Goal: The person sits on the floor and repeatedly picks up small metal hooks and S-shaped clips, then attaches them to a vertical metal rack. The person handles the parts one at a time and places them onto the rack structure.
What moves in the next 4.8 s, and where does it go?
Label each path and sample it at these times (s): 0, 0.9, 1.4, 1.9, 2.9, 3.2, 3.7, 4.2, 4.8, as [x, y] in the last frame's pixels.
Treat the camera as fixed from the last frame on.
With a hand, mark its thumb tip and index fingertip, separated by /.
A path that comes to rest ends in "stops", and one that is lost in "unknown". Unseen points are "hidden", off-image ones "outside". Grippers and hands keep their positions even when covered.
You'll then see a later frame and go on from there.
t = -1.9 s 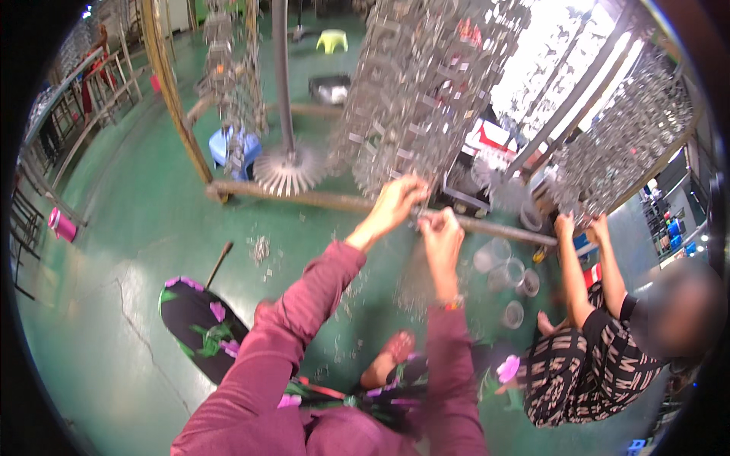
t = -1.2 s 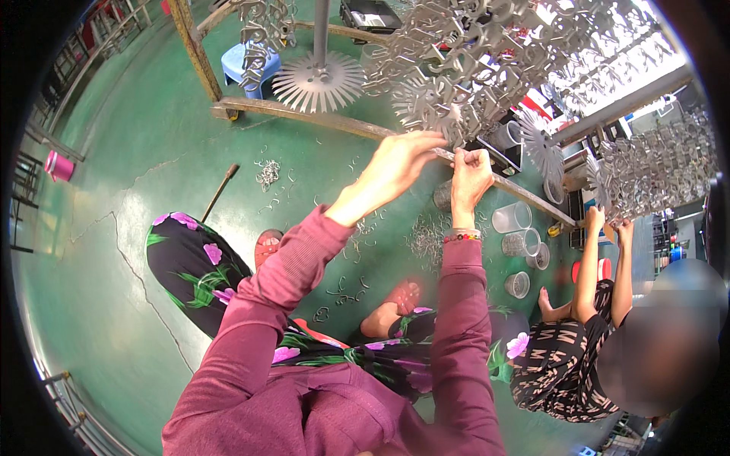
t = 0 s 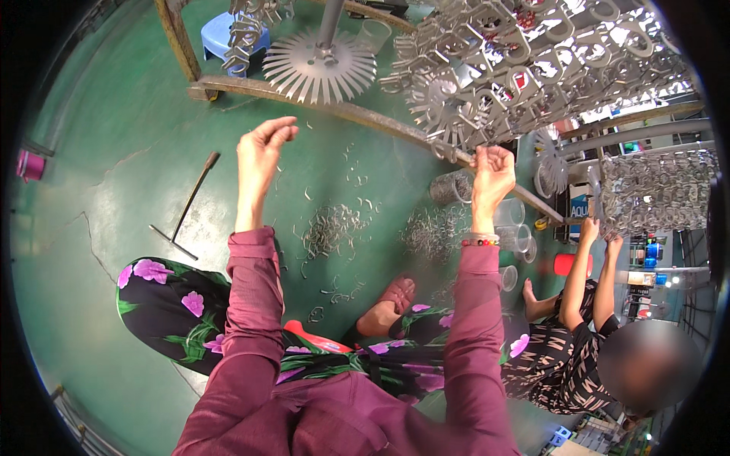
flat metal hook plate: [472, 162] [483, 168] [485, 166] [481, 172] [473, 188] [473, 187] [464, 178] [460, 152] [456, 143]
chain of linked metal plates: [525, 80] hidden hidden hidden [525, 98] [523, 102] [527, 99] [515, 81] [521, 77]
small curved metal clip: hidden hidden [264, 170] [258, 159] [470, 168] [469, 172] [457, 184] hidden hidden
left hand: [286, 130]/[290, 120] [246, 191]/[244, 189] [269, 187]/[265, 173] [258, 162]/[256, 160] [464, 166]/[465, 166] [464, 169]/[465, 169] [462, 180]/[461, 178] [428, 138]/[435, 137] [441, 125]/[444, 128]
right hand: [479, 147]/[488, 149] [485, 160]/[488, 161] [487, 159]/[489, 162] [488, 166]/[494, 163] [481, 168]/[483, 164] [478, 173]/[480, 168] [474, 181]/[475, 176] [471, 151]/[474, 154] [465, 136]/[473, 138]

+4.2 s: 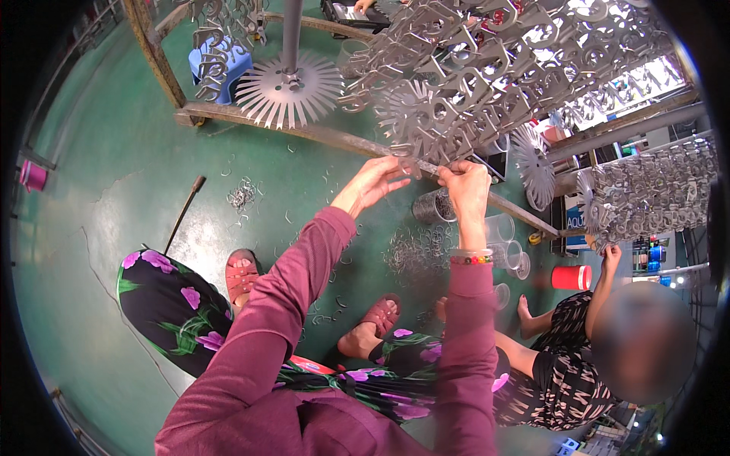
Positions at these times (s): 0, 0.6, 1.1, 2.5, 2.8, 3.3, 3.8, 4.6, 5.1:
flat metal hook plate: [431, 170] [428, 162] [426, 168] [478, 198] [482, 198] [470, 194] [445, 206] [443, 210] [431, 170]
chain of linked metal plates: [485, 91] [493, 87] [485, 94] hidden hidden hidden [497, 124] [521, 135] [484, 95]
small curved metal clip: hidden hidden hidden hidden [246, 166] [276, 191] [436, 206] [437, 219] hidden
left hand: [399, 159]/[409, 157] [413, 144]/[418, 147] [415, 146]/[420, 150] [249, 193]/[252, 189] [243, 170]/[243, 168] [273, 191]/[276, 190] [431, 201]/[433, 203] [442, 216]/[442, 216] [394, 150]/[402, 152]
right hand: [442, 169]/[446, 171] [436, 153]/[445, 155] [441, 160]/[447, 157] [478, 193]/[479, 192] [481, 195]/[482, 193] [465, 188]/[469, 191] [452, 199]/[455, 198] [450, 213]/[453, 210] [445, 173]/[449, 174]

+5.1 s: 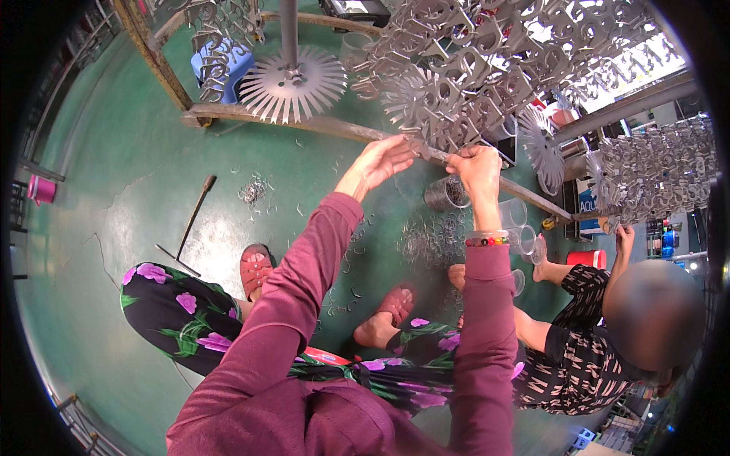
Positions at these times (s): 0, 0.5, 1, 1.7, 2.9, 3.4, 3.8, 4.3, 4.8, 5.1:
flat metal hook plate: [438, 156] [435, 154] [433, 156] [429, 161] [428, 155] [437, 161] [441, 167] [440, 186] [419, 196] [397, 176]
chain of linked metal plates: [485, 80] [495, 73] [495, 78] [492, 83] [486, 59] [489, 57] [492, 54] [494, 64] [512, 40] outside
left hand: [401, 139]/[409, 140] [423, 131]/[426, 135] [423, 140]/[426, 140] [420, 142]/[425, 143] [413, 133]/[417, 133] [417, 138]/[419, 134] [417, 143]/[416, 137] [419, 150]/[414, 137] [403, 194]/[401, 173] [400, 180]/[392, 166]
right hand: [452, 158]/[456, 159] [449, 145]/[454, 147] [447, 151]/[453, 154] [445, 153]/[451, 156] [445, 164]/[446, 153] [456, 159]/[455, 150] [446, 172]/[453, 161] [450, 192]/[453, 184] [425, 215]/[430, 209] [386, 202]/[392, 200]

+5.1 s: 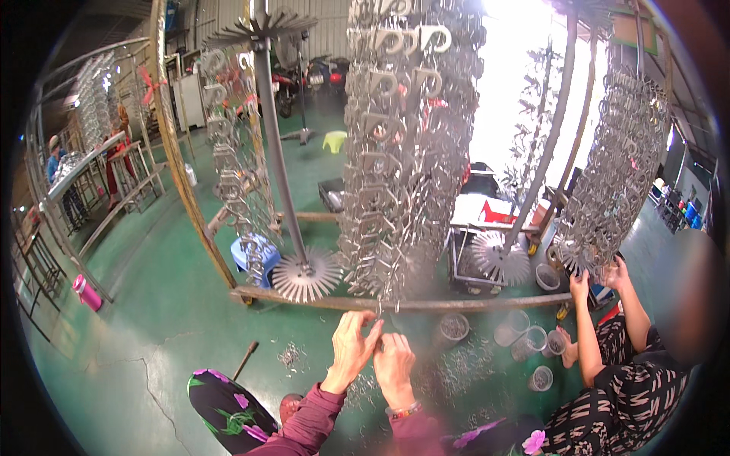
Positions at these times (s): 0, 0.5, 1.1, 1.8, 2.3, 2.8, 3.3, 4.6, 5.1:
flat metal hook plate: [380, 323] [379, 332] [393, 370] [344, 343] hidden hidden hidden hidden [395, 388]
chain of linked metal plates: [420, 160] [415, 141] [444, 165] [415, 133] [472, 156] [456, 148] [456, 147] [453, 148] hidden
left hand: [380, 324]/[372, 316] [370, 339]/[367, 332] [391, 376]/[398, 372] [336, 347]/[339, 343] [342, 296]/[338, 290] [352, 246]/[346, 236] [448, 41]/[438, 31] [440, 28]/[434, 28] [403, 322]/[405, 322]
right hand: [379, 342]/[383, 340] [458, 223]/[460, 211] [471, 149]/[468, 141] [428, 147]/[452, 141] [476, 162]/[486, 153] [452, 162]/[467, 149] [447, 158]/[462, 145] [440, 155]/[453, 146] [451, 153]/[456, 140]

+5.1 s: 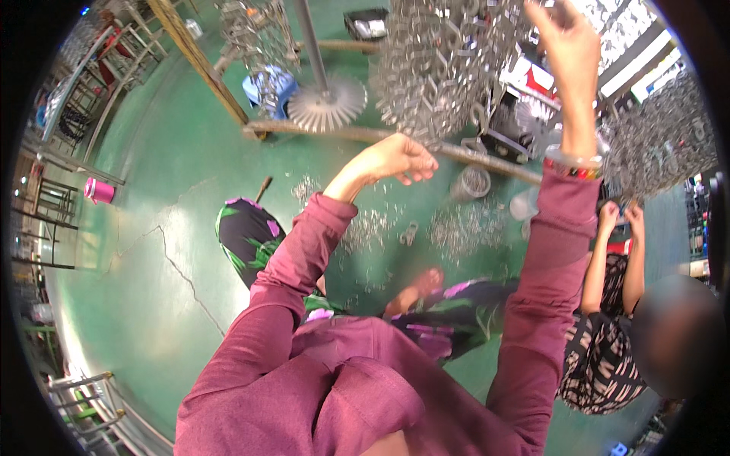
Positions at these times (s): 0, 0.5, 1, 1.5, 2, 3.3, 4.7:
flat metal hook plate: [408, 234] [408, 234] [414, 238] [419, 242] [413, 247] [410, 243] [394, 217]
left hand: [436, 163]/[436, 163] [426, 215]/[428, 213] [412, 236]/[415, 236] [418, 235]/[419, 233] [411, 238]/[410, 236] [407, 235]/[406, 237] [393, 209]/[395, 211]

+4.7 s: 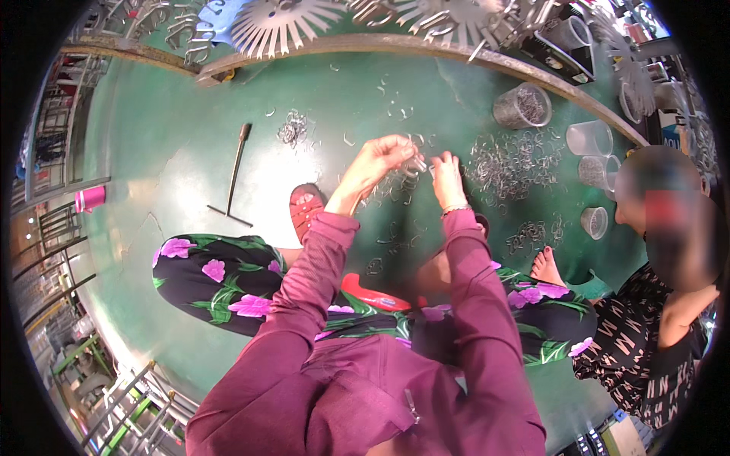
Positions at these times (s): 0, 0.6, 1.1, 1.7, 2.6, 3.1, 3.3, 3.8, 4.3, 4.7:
flat metal hook plate: [413, 164] [488, 146] [533, 159] [578, 179] [526, 120] [496, 127] [509, 111] [540, 50] [529, 71] [515, 78]
small S-shaped wire clip: [435, 163] [490, 159] [529, 177] [531, 162] [532, 127] [522, 101] [522, 75] [552, 37] hidden hidden
left hand: [410, 148]/[412, 150] [485, 163]/[477, 160] [528, 180]/[516, 175] [451, 198]/[452, 190] [519, 137]/[515, 120] [511, 98]/[505, 93] [514, 68]/[509, 67] [540, 42]/[530, 36] [541, 53]/[529, 43] [542, 58]/[533, 40]
right hand: [435, 173]/[432, 159] [504, 150]/[504, 136] [543, 173]/[550, 159] [587, 199]/[590, 184] [539, 139]/[543, 119] [547, 101]/[545, 82] [548, 13]/[581, 36] [563, 34]/[572, 30] [546, 81]/[563, 59] [509, 101]/[517, 93]

